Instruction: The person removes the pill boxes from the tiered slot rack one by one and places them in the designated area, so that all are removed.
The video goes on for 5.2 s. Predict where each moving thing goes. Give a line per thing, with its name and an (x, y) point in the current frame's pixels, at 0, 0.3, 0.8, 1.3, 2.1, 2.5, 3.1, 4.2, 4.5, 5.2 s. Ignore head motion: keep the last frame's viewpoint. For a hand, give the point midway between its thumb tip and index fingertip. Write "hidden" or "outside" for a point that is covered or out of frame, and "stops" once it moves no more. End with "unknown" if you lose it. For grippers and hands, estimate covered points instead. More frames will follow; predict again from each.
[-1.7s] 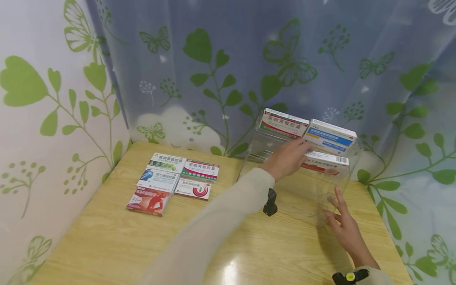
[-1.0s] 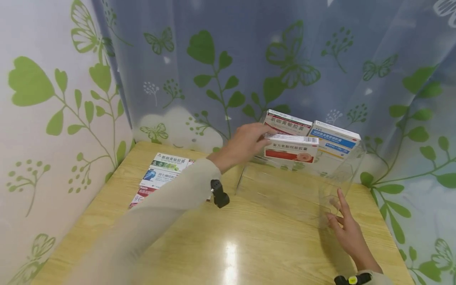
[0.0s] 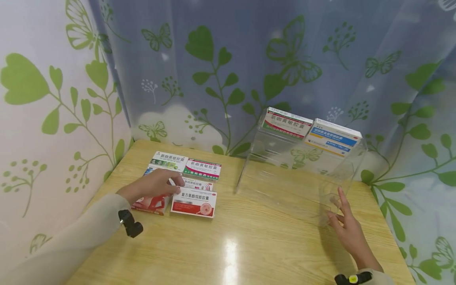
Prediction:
white, magenta and green pill box: (286, 125) (286, 125) (286, 125) (286, 125) (286, 125) (286, 125) (286, 125) (287, 108) (266, 160) (216, 217)
left hand: (185, 187) (182, 191) (180, 196) (181, 197) (205, 162) (238, 132) (270, 113) (267, 104) (248, 149) (206, 201)

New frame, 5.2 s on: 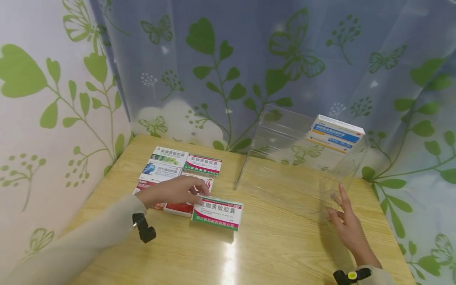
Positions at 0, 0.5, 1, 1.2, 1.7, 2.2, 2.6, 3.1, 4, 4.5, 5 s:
white, magenta and green pill box: (217, 214) (145, 226) (133, 219) (134, 219) (137, 220) (143, 222) stops
blue, white and orange pill box: (336, 135) (336, 135) (336, 135) (336, 135) (336, 135) (336, 135) (336, 135) (336, 135) (336, 135) (337, 135) (317, 111)
left hand: (206, 197) (143, 208) (131, 200) (132, 198) (135, 197) (141, 184) (182, 152) (260, 133) (324, 130) (319, 129) (295, 106)

